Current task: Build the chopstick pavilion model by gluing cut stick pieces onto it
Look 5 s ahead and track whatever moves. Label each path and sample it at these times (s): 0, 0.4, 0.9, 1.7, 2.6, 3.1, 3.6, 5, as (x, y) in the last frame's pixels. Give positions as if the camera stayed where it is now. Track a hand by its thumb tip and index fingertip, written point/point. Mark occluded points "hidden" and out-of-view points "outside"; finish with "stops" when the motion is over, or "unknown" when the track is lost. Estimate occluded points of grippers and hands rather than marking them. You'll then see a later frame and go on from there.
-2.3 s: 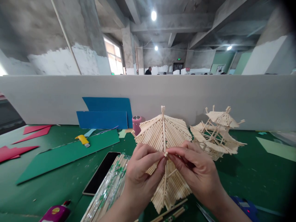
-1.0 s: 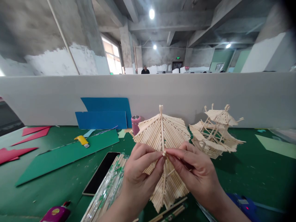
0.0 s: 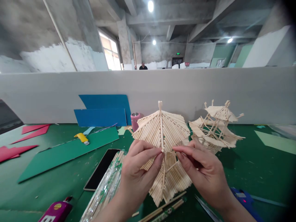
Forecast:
right hand: (180, 158)/(172, 150) (179, 158)/(171, 151) (180, 160)/(173, 153) (178, 160)/(171, 152) (170, 159)/(163, 149) (170, 158)/(163, 150) (176, 154)/(169, 146) (168, 149)/(161, 151)

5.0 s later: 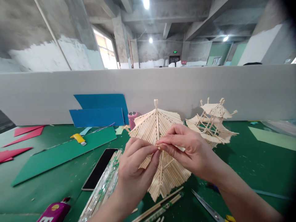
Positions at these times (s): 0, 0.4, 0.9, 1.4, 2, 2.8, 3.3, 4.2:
right hand: (163, 147)/(157, 148) (170, 143)/(160, 138) (171, 146)/(161, 141) (171, 148)/(161, 143) (169, 152)/(162, 141) (164, 153)/(161, 139) stops

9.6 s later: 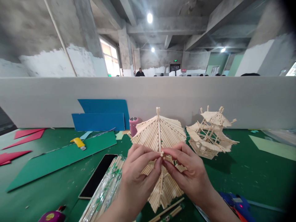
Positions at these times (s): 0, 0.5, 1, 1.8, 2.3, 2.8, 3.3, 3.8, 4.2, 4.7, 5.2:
left hand: (159, 160)/(164, 159) (159, 160)/(164, 160) (159, 160)/(164, 160) (159, 160)/(164, 161) (159, 160)/(165, 161) (159, 160)/(164, 162) (159, 160)/(164, 161) (158, 162)/(162, 158) (148, 175)/(149, 161) (127, 196)/(127, 179) unknown
right hand: (167, 163)/(161, 151) (166, 163)/(160, 151) (171, 157)/(161, 148) (165, 154)/(158, 156) (165, 154)/(160, 159) (168, 152)/(158, 146) (169, 152)/(160, 145) (172, 154)/(162, 148) (183, 156)/(180, 148) (199, 184)/(201, 166) (194, 182)/(196, 165)

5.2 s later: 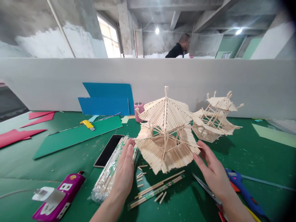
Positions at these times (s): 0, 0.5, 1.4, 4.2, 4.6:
red-handled scissors: (215, 197) (215, 197) (215, 197) (195, 190) (190, 191)
right hand: (195, 155)/(197, 143) (192, 182)/(191, 161) (170, 207)/(165, 200) (203, 199)/(197, 179) (198, 181)/(192, 186)

